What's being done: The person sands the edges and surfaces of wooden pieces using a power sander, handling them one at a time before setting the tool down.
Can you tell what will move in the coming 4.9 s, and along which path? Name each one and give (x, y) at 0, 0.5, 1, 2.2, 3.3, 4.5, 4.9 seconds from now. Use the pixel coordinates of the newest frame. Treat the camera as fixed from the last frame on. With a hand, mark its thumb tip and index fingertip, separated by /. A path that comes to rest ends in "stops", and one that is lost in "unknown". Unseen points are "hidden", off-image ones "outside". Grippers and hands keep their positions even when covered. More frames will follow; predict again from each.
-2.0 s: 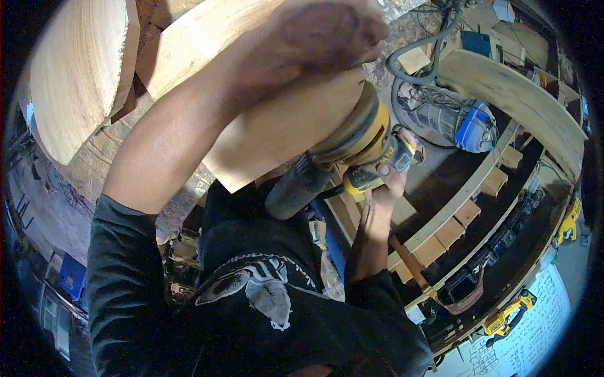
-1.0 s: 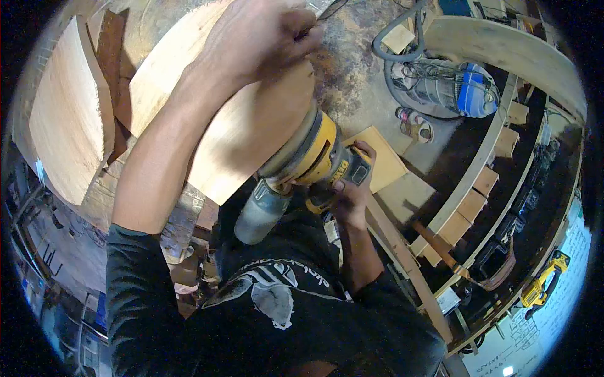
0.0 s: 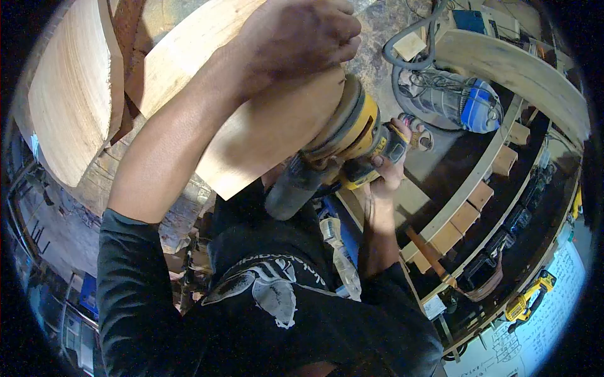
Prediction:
yellow and black orbital sander: (357, 139) (355, 144) (326, 172) (346, 150) (350, 144) (352, 145) (305, 187)
pale wooden board with rounded corners: (255, 104) (253, 104) (255, 102) (252, 104) (253, 103) (254, 102) (270, 100)
left hand: (341, 44)/(330, 38) (326, 52)/(325, 43) (350, 36)/(327, 31) (330, 47)/(329, 45) (328, 49)/(329, 44) (355, 36)/(329, 29) (367, 42)/(350, 30)
right hand: (375, 158)/(396, 118) (374, 166)/(392, 124) (341, 198)/(368, 154) (365, 170)/(384, 131) (365, 163)/(386, 121) (366, 168)/(392, 125) (324, 215)/(349, 171)

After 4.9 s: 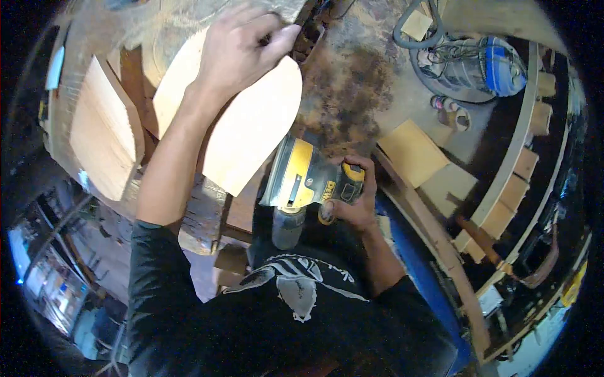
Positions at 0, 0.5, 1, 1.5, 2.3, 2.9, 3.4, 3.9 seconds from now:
yellow and black orbital sander: (307, 179) (318, 174) (327, 127) (291, 182) (304, 170) (318, 192) (313, 156) (322, 147)
left hand: (297, 33)/(280, 31) (236, 52)/(197, 31) (242, 53)/(204, 28) (240, 51)/(205, 27) (234, 56)/(205, 32) (238, 77)/(210, 30) (241, 77)/(213, 37) (240, 77)/(210, 36)
right hand: (328, 203)/(350, 157) (334, 201)/(357, 154) (348, 152)/(369, 112) (303, 207)/(332, 168) (311, 198)/(347, 165) (326, 215)/(364, 189) (331, 179)/(364, 150) (330, 187)/(361, 162)

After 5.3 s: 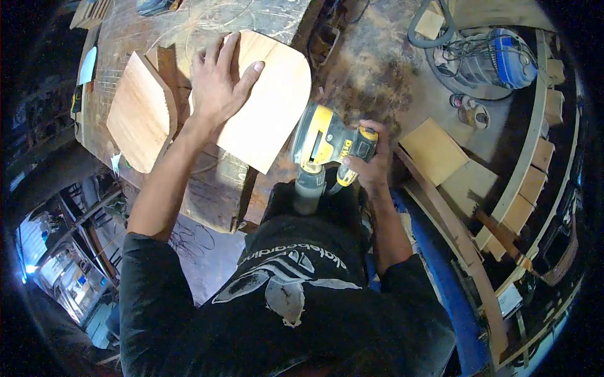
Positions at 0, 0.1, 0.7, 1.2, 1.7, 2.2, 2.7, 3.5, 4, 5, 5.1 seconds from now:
yellow and black orbital sander: (326, 139) (329, 131) (337, 118) (344, 98) (347, 85) (350, 84) (353, 82) (357, 89) (350, 87) (344, 115) (341, 113)
left hand: (259, 66)/(235, 34) (261, 66)/(237, 33) (261, 67)/(243, 33) (257, 68)/(240, 32) (259, 68)/(241, 33) (259, 72)/(237, 38) (259, 71)/(238, 37) (259, 71)/(240, 36) (262, 70)/(248, 33) stops
right hand: (344, 160)/(362, 122) (347, 150)/(366, 115) (360, 139)/(367, 97) (369, 111)/(370, 71) (372, 98)/(369, 54) (372, 91)/(369, 52) (372, 84)/(368, 46) (379, 90)/(374, 54) (376, 85)/(364, 50) (366, 128)/(369, 84) (368, 126)/(371, 86)

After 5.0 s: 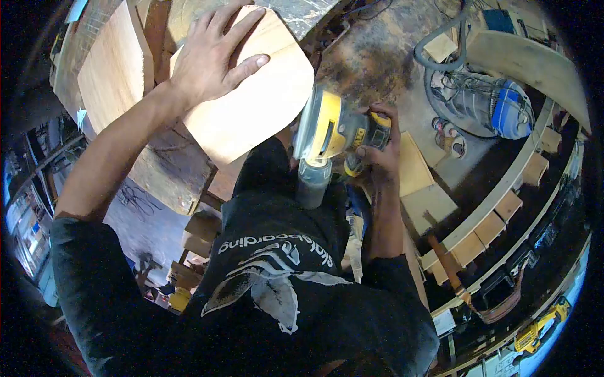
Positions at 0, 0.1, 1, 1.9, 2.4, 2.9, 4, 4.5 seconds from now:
yellow and black orbital sander: (335, 129) (333, 126) (325, 130) (325, 128) (322, 127) (336, 121) (351, 112) (355, 110)
pale wooden board with rounded corners: (245, 87) (245, 88) (247, 84) (237, 86) (238, 84) (233, 91) (233, 99) (234, 99)
left hand: (264, 57)/(264, 8) (263, 55)/(261, 8) (263, 51)/(255, 6) (256, 48)/(239, 6) (258, 45)/(240, 4) (254, 48)/(235, 11) (249, 51)/(229, 15) (251, 53)/(232, 15)
right hand: (354, 150)/(371, 104) (357, 149)/(372, 107) (339, 158)/(369, 120) (337, 155)/(369, 123) (340, 154)/(363, 121) (354, 142)/(374, 103) (367, 138)/(389, 96) (371, 134)/(395, 90)

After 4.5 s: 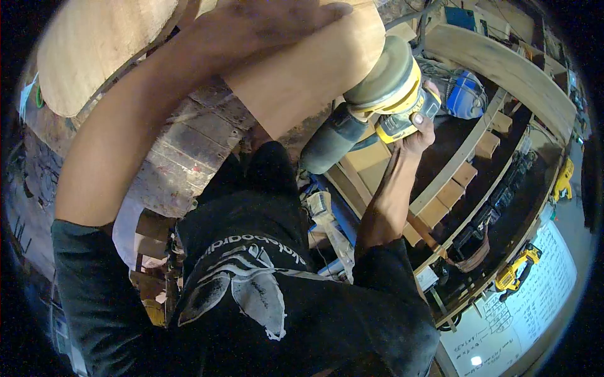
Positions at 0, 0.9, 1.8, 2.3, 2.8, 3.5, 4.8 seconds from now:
yellow and black orbital sander: (394, 91) (391, 86) (327, 146) (361, 115) (370, 100) (367, 112) (411, 138)
pale wooden board with rounded corners: (294, 57) (297, 53) (300, 49) (312, 48) (322, 50) (323, 49) (305, 59)
left hand: (345, 11)/outside (344, 14)/outside (344, 6)/outside (344, 12)/outside (348, 22)/outside (345, 25)/outside (304, 133)/(294, 126)
right hand: (419, 116)/(427, 81) (412, 105)/(418, 71) (346, 173)/(367, 133) (376, 143)/(392, 109) (385, 125)/(400, 91) (383, 142)/(396, 108) (436, 153)/(430, 131)

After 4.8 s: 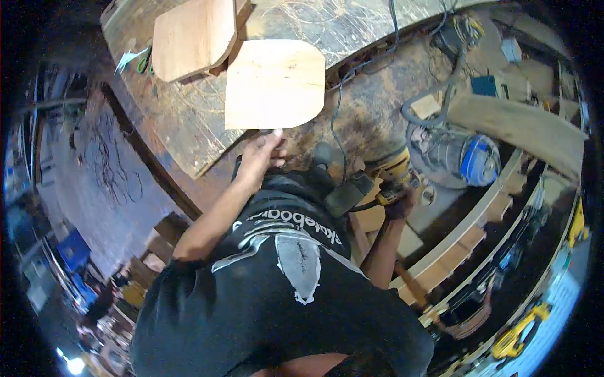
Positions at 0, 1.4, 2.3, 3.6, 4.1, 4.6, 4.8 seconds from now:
yellow and black orbital sander: (389, 172) (421, 145) (374, 156) (326, 153) (319, 148) (326, 146) (326, 146)
pale wooden board with rounded corners: (275, 85) (292, 115) (301, 64) (305, 75) (304, 79) stops
left hand: (278, 132)/(282, 137) (245, 131)/(252, 135) outside (359, 40)/(347, 28) (361, 40)/(359, 35) stops
right hand: (410, 184)/(411, 170) (444, 157)/(445, 132) (401, 177)/(399, 156) (339, 172)/(354, 159) (330, 164)/(347, 153) (336, 161)/(356, 152) (338, 160)/(358, 151)

